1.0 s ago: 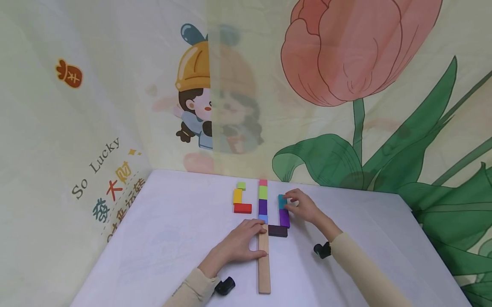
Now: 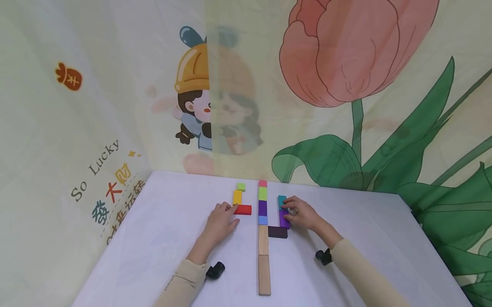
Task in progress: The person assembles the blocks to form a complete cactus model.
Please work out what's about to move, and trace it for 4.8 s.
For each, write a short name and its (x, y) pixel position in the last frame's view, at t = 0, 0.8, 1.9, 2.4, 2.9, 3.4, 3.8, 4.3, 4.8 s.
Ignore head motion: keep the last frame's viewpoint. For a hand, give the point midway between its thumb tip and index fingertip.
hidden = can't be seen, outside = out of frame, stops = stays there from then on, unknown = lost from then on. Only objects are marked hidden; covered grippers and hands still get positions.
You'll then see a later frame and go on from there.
red rectangular block: (243, 209) (245, 214) (250, 216) stops
left hand: (237, 214) (238, 215) (242, 214) (236, 196) (239, 198) (241, 202) (242, 200) (243, 185) (244, 190)

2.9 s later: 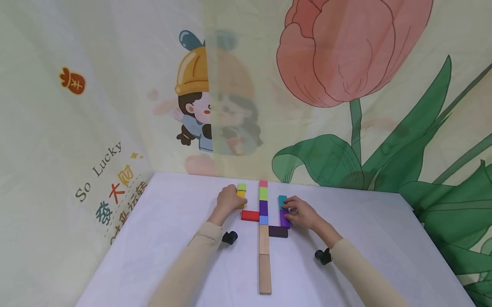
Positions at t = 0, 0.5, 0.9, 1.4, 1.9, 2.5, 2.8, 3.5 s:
left hand: (240, 198) (242, 202) (242, 200) (244, 186) (244, 191) (244, 192) (242, 189) (244, 180)
right hand: (283, 213) (283, 213) (283, 213) (283, 213) (282, 213) (283, 213) (283, 213) (286, 199)

